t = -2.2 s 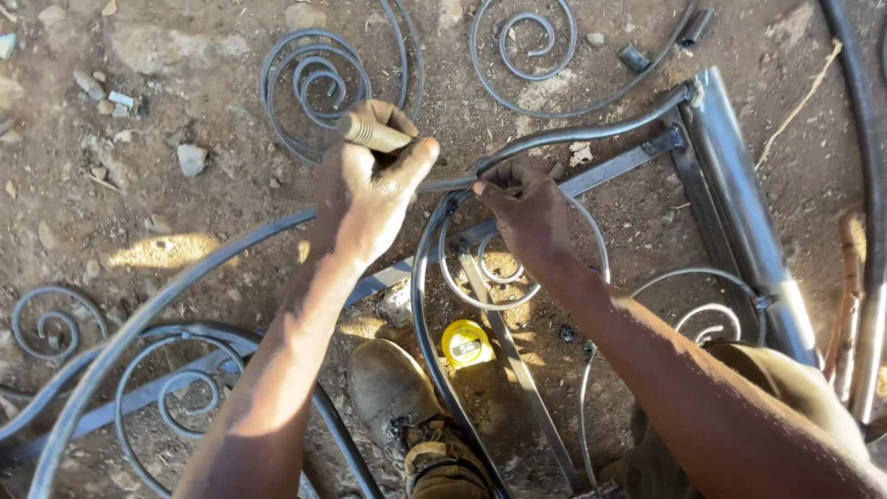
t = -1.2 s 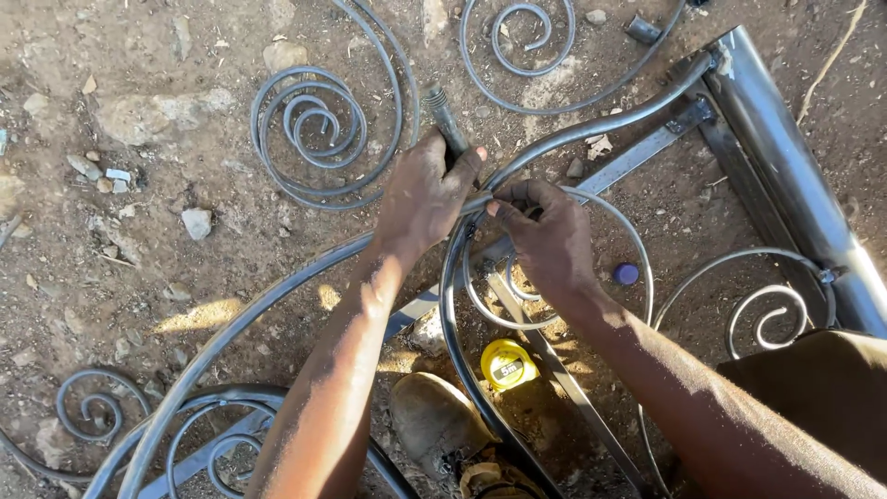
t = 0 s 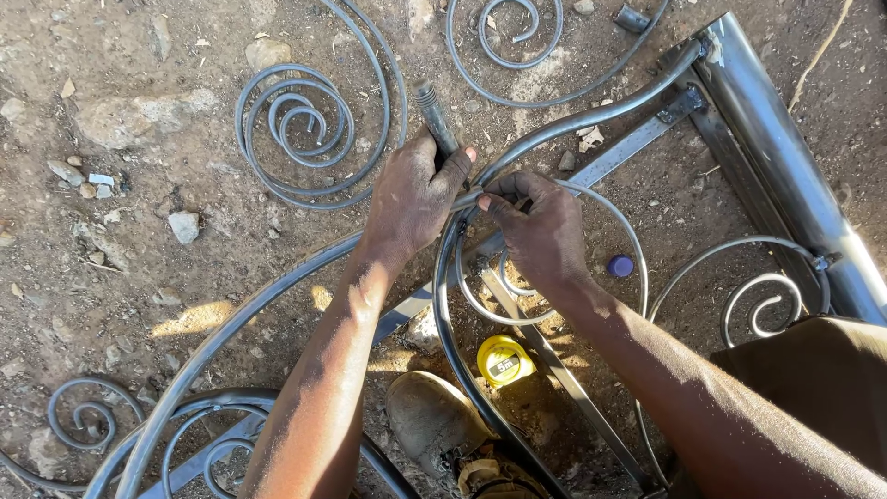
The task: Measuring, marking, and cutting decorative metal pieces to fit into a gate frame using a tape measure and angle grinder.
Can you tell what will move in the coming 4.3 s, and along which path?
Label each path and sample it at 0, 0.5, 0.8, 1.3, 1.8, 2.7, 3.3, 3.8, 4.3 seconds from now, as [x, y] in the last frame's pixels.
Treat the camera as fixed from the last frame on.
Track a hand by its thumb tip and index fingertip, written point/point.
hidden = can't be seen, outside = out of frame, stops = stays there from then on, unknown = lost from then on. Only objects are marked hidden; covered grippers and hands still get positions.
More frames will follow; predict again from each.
grey marker pen: [439, 126] [437, 131] [438, 135] [442, 140] [447, 146] [442, 168] [448, 168] [435, 159] [445, 160]
left hand: [470, 147]/[457, 167] [464, 152]/[455, 168] [464, 155]/[455, 171] [466, 167]/[455, 175] [468, 174]/[456, 179] [467, 190]/[457, 190] [468, 187]/[457, 185] [466, 171]/[462, 170] [473, 170]/[466, 170]

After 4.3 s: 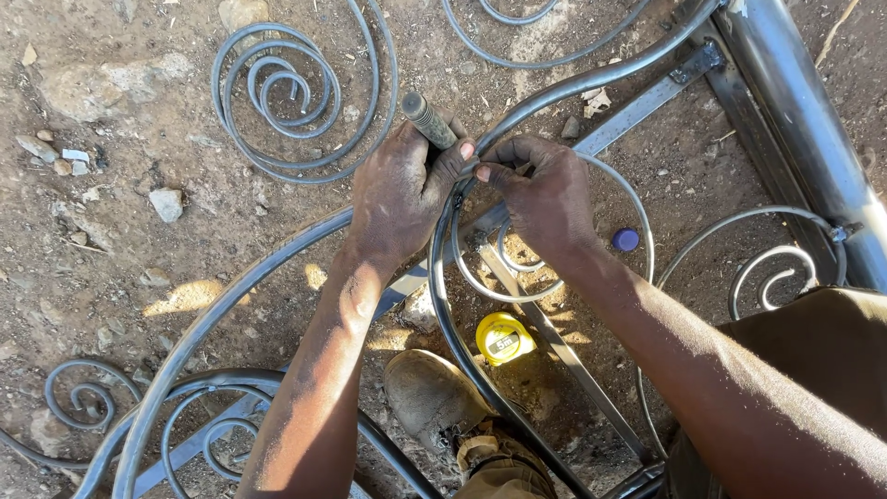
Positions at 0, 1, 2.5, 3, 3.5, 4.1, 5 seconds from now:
grey marker pen: [435, 129] [430, 143] [233, 260] outside outside outside outside
long arched metal tube: [211, 312] [209, 315] [158, 367] [158, 367] [158, 367] [158, 367] [181, 357]
left hand: [466, 139]/[459, 139] [459, 150]/[454, 149] [295, 230]/[300, 226] outside outside outside outside
right hand: [475, 168]/[481, 165] [475, 166]/[480, 166] [492, 158]/[504, 174] unknown

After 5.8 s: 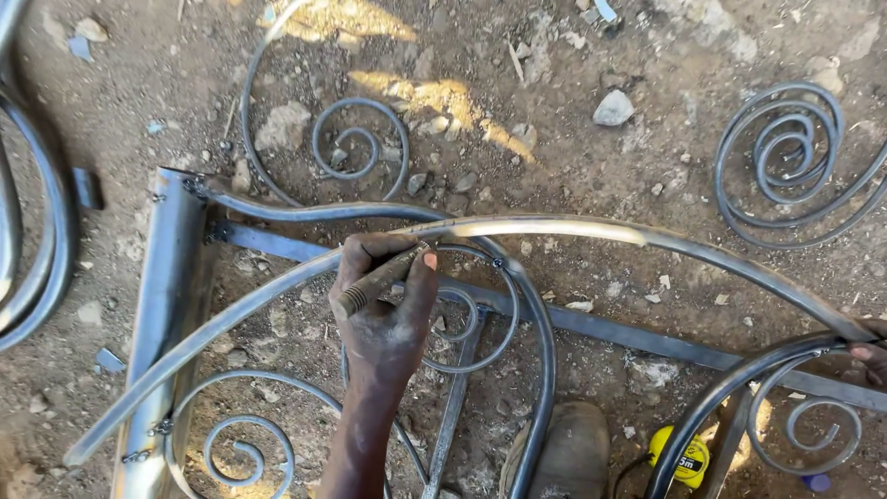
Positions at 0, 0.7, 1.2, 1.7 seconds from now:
grey marker pen: [380, 280] [432, 284] [438, 282] [442, 280]
left hand: [423, 254]/[410, 249] [469, 266]/[448, 253] [469, 265]/[455, 256] [471, 262]/[458, 257]

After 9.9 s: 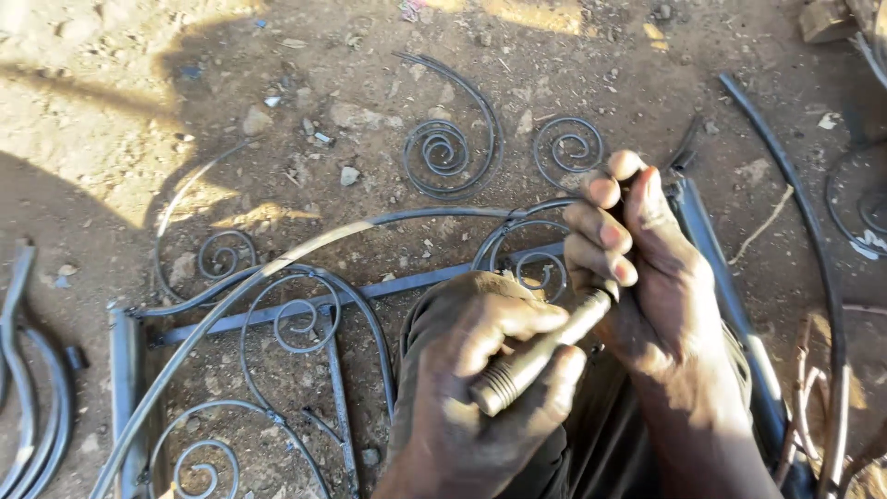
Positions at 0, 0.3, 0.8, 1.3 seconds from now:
grey marker pen: [541, 355] [570, 400] [550, 366] [485, 270]
left hand: [573, 354]/[561, 323] [611, 404]/[598, 364] [560, 376]/[569, 346] [488, 274]/[499, 261]
right hand: [647, 182]/[626, 175] [673, 271]/[655, 254] [644, 274]/[608, 259] [541, 203]/[502, 192]

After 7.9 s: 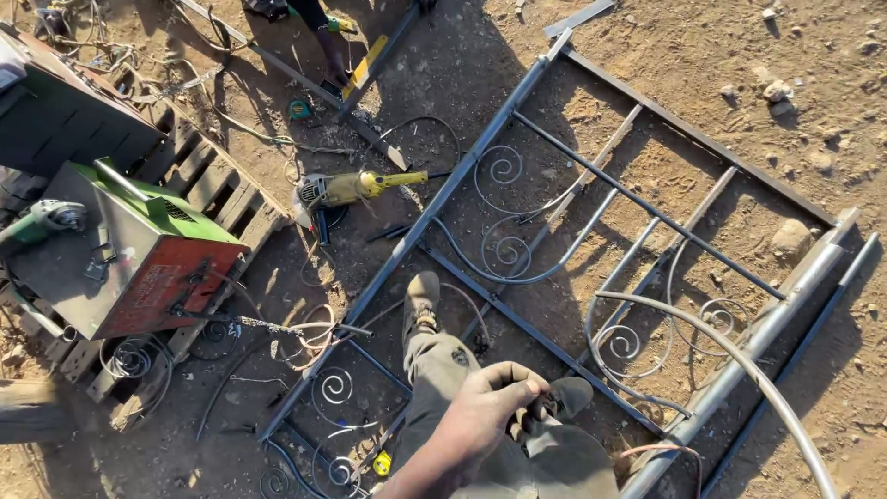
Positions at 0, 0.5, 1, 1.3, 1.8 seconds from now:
long arched metal tube: hidden hidden [493, 277] [446, 252] [469, 242]
left hand: [539, 383]/[542, 389] [372, 265]/[375, 267] [347, 263]/[344, 242] [396, 275]/[398, 266] [428, 259]/[419, 259]

